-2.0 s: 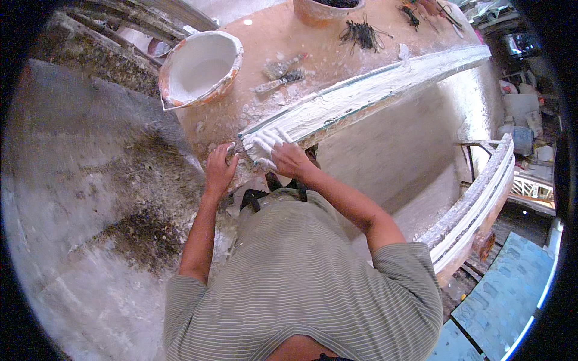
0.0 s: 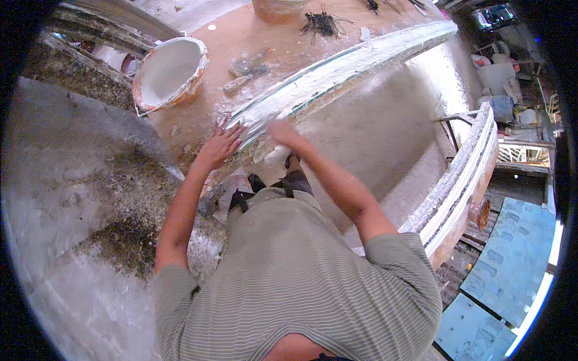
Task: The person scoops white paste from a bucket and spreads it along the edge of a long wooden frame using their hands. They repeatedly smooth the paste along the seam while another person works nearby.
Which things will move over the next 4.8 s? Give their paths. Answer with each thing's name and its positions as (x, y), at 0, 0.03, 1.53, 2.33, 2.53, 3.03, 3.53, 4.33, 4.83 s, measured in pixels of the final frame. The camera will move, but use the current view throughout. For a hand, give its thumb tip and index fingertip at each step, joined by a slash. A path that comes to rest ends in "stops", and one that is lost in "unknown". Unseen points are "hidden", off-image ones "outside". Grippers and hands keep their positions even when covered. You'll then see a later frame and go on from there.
left hand: (238, 141)/(244, 125) (238, 143)/(244, 127) (321, 101)/(325, 89) (363, 78)/(362, 69) (373, 65)/(373, 56) (381, 68)/(380, 62) (354, 75)/(352, 64) (265, 132)/(260, 110) (279, 121)/(277, 101)
right hand: (264, 126)/(268, 130) (275, 119)/(277, 120) (334, 83)/(338, 86) (370, 61)/(372, 67) (394, 49)/(392, 56) (394, 50)/(400, 54) (379, 54)/(388, 50) (313, 98)/(326, 76) (316, 91)/(328, 80)

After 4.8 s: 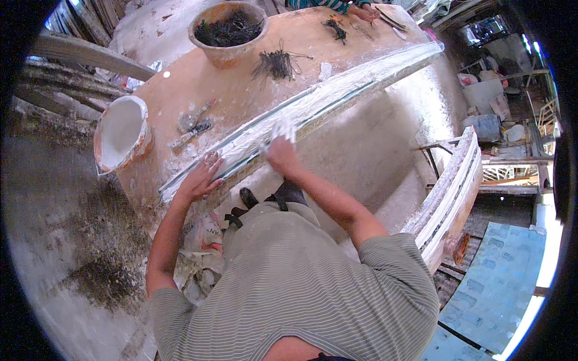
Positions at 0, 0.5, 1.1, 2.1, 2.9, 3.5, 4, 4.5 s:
left hand: (221, 180)/(220, 159) (250, 157)/(252, 136) (326, 117)/(325, 100) (227, 185)/(233, 170) (313, 127)/(314, 115) (358, 89)/(360, 78) (382, 83)/(381, 76) (385, 84)/(382, 78)
right hand: (260, 145)/(276, 130) (295, 99)/(306, 105) (327, 95)/(333, 96) (283, 131)/(296, 112) (323, 104)/(335, 107) (378, 76)/(377, 79) (387, 70)/(387, 76) (391, 71)/(392, 78)

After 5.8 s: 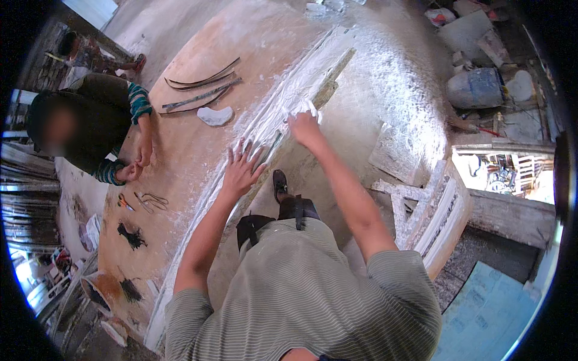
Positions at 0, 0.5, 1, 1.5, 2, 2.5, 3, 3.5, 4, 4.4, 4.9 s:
left hand: (264, 165)/(263, 146) (281, 147)/(281, 131) (245, 190)/(237, 172) (200, 265)/(185, 252) (183, 303)/(171, 297) (169, 326)/(163, 322) (160, 333)/(154, 327) (176, 325)/(166, 316) (167, 324)/(160, 316) (172, 316)/(164, 303) (181, 298)/(173, 280)
right hand: (285, 120)/(294, 122) (288, 120)/(303, 115) (283, 124)/(286, 119) (242, 178)/(247, 176) (194, 270)/(191, 268) (174, 300)/(170, 297) (169, 326)/(166, 324) (168, 313)/(164, 302) (167, 319)/(163, 305) (176, 261)/(188, 253) (171, 272)/(181, 259)

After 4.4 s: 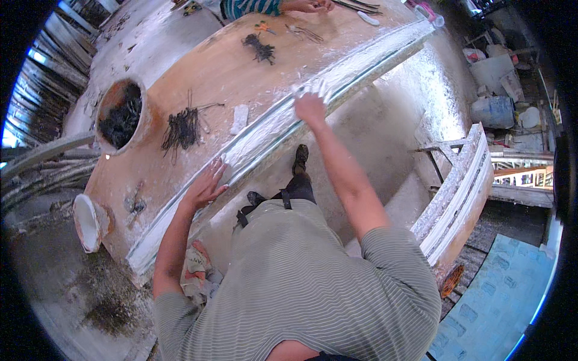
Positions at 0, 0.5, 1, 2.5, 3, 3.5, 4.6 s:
left hand: (227, 187)/(225, 163) (274, 143)/(270, 121) (334, 111)/(335, 94) (315, 106)/(311, 89) (323, 114)/(324, 96) (245, 181)/(242, 160) (296, 135)/(295, 121)
right hand: (295, 95)/(305, 98) (293, 95)/(308, 89) (355, 66)/(359, 66) (326, 73)/(338, 68) (341, 76)/(356, 65) (265, 147)/(274, 123) (299, 112)/(313, 116)

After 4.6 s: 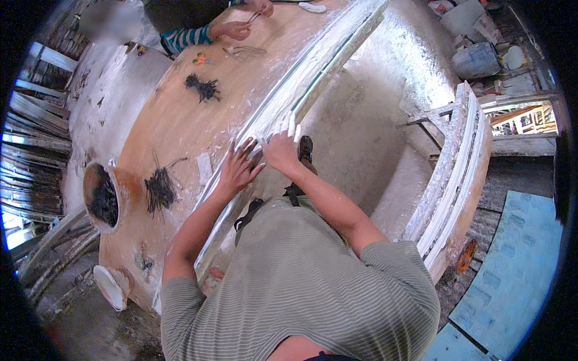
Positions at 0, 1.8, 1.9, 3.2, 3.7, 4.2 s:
left hand: (263, 166)/(261, 151) (240, 186)/(222, 173) (239, 186)/(221, 173) unknown
right hand: (261, 142)/(278, 138) (259, 166)/(252, 139) (260, 166)/(252, 139) (283, 86)/(296, 81) (340, 36)/(340, 36) (346, 24)/(348, 23)

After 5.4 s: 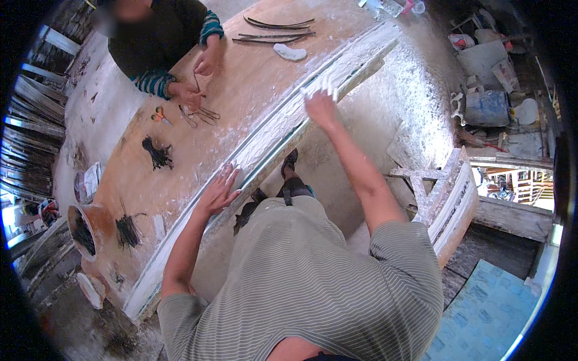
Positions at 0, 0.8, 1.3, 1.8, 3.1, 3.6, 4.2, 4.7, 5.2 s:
left hand: (239, 192)/(235, 168) (327, 99)/(320, 81) (285, 161)/(286, 141) (230, 201)/(224, 180) (355, 75)/(355, 63) (352, 85)/(348, 75) (364, 71)/(360, 59) (365, 53)/(366, 47) (340, 77)/(341, 72)
right hand: (301, 98)/(316, 92) (333, 84)/(345, 77) (297, 113)/(309, 108) (290, 123)/(301, 122) (365, 55)/(365, 60) (350, 70)/(358, 72) (383, 40)/(383, 47) (380, 37)/(380, 37) (362, 58)/(368, 48)

